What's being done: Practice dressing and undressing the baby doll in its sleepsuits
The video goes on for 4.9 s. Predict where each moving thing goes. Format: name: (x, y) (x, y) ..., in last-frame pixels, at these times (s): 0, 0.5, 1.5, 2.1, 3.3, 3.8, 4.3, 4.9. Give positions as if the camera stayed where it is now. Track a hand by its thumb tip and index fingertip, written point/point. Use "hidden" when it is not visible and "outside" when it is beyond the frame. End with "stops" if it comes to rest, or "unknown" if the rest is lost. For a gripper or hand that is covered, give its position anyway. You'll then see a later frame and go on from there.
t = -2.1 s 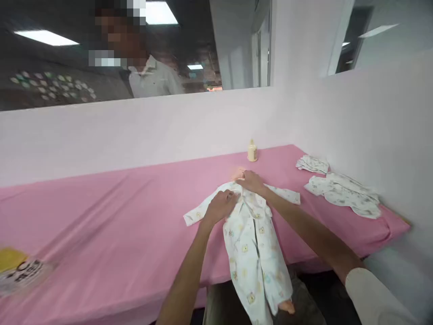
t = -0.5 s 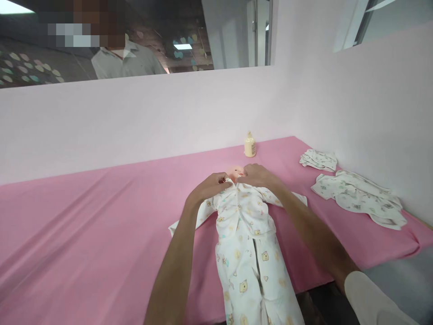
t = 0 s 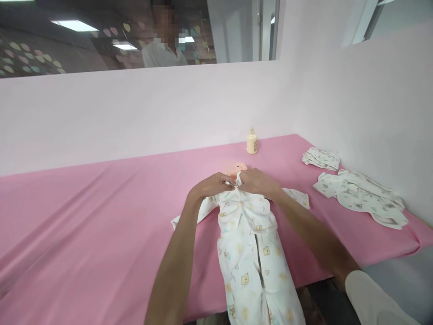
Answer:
baby doll: (244, 204) (244, 204) (244, 204) (244, 204) (244, 204) (244, 204) (244, 199) (247, 195)
yellow bear-print baby top: (244, 206) (243, 207) (243, 205) (242, 208) (246, 209) (207, 210) (206, 220) (202, 224)
left hand: (235, 189)/(238, 192) (236, 189)/(239, 192) (236, 185)/(235, 188) (235, 196)/(223, 198) (242, 200)/(242, 204) (189, 206)/(189, 212) (211, 192)/(209, 198) (193, 204)/(190, 213)
right hand: (245, 187)/(243, 190) (241, 188)/(240, 190) (248, 187)/(250, 186) (244, 203)/(248, 205) (247, 199)/(249, 203) (299, 181)/(303, 185) (224, 199)/(224, 191) (227, 197)/(218, 179)

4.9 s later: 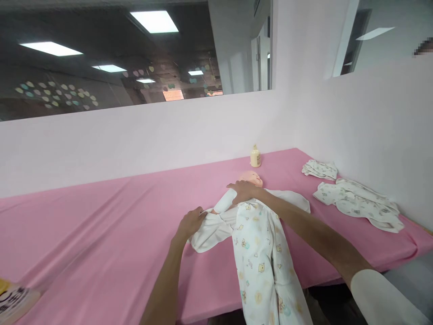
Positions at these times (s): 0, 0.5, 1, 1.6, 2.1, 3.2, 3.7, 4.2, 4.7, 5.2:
baby doll: (252, 202) (250, 203) (254, 202) (257, 205) (259, 202) (252, 203) (253, 203) (259, 201) (256, 204) (255, 211)
yellow bear-print baby top: (212, 230) (210, 231) (210, 231) (210, 231) (283, 201) (286, 207) (286, 207) (285, 207) (278, 205) (300, 208)
left hand: (205, 211)/(202, 219) (205, 209)/(204, 213) (208, 214)/(201, 220) (203, 209)/(205, 215) (267, 194)/(270, 192) (275, 204)/(277, 199) (280, 206)/(275, 196) (278, 201)/(278, 196) (269, 192)/(266, 188) (238, 213)/(235, 219)
right hand: (235, 204)/(226, 189) (218, 211)/(213, 207) (217, 205)/(214, 199) (250, 191)/(245, 189) (303, 202)/(308, 205) (281, 194)/(284, 195) (302, 197)/(300, 200) (305, 196)/(305, 201) (283, 204)/(283, 210) (262, 203)/(259, 209)

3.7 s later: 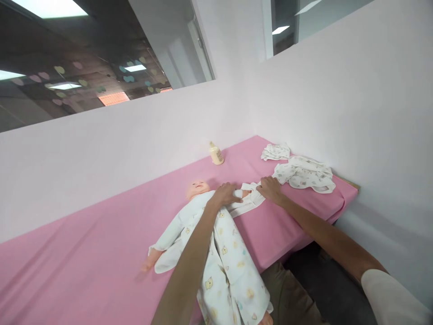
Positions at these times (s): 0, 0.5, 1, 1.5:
yellow bear-print baby top: (249, 200) (248, 199) (237, 202) (257, 199)
left hand: (242, 201)/(237, 191) (235, 198)/(236, 193) (226, 192)/(224, 188) (193, 226)/(196, 231)
right hand: (261, 185)/(261, 188) (264, 183)/(265, 188) (242, 199)/(243, 204) (220, 205)/(220, 212)

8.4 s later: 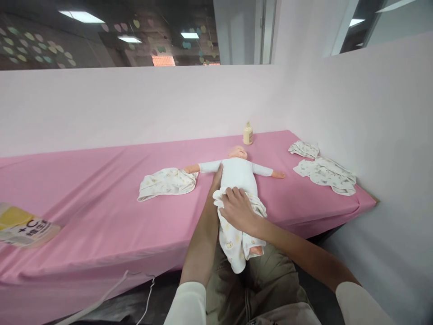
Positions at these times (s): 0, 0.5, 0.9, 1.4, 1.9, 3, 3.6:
yellow bear-print baby pants: (239, 227) (240, 233) (245, 233) (251, 235) (250, 237) (254, 273) hidden
right hand: (222, 206)/(223, 204) (243, 232)/(239, 219) (259, 223)/(256, 201) (257, 261)/(257, 205) (257, 256)/(256, 212) (264, 266)/(252, 235) (288, 243)/(276, 231)

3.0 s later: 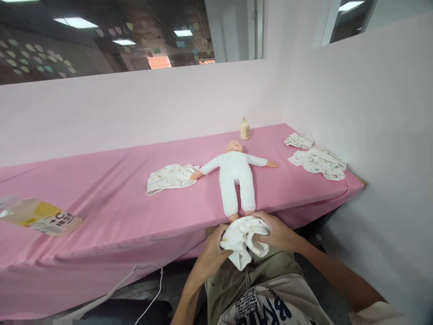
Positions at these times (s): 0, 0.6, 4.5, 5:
yellow bear-print baby pants: (244, 239) (243, 252) (147, 213) (147, 213)
white grey-print baby top: (319, 162) (319, 162) (274, 161) (250, 194)
left hand: (237, 246)/(234, 236) (209, 224)/(209, 221) (244, 181)/(240, 170) (239, 179)/(237, 166)
right hand: (258, 242)/(247, 217) (271, 214)/(262, 207) (276, 157)/(266, 150) (257, 211)/(230, 174)

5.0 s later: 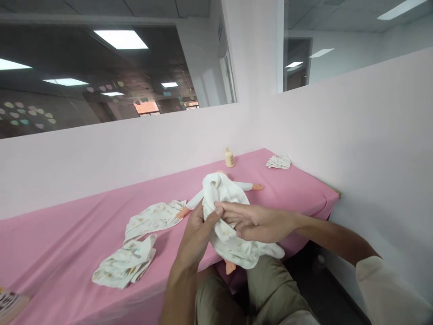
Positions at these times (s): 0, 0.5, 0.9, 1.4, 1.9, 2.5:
white grey-print baby top: (233, 221) (230, 223) (240, 222) (237, 239) (237, 284) (230, 255)
left hand: (223, 208)/(222, 196) (217, 211)/(218, 195) (241, 234)/(232, 221) (208, 241)/(204, 258) (232, 250)/(230, 259) (193, 241)/(195, 245)
right hand: (239, 237)/(213, 205) (233, 213)/(234, 205) (248, 198)/(244, 196) (268, 209)/(265, 208) (253, 235)/(252, 241) (259, 215)/(257, 221)

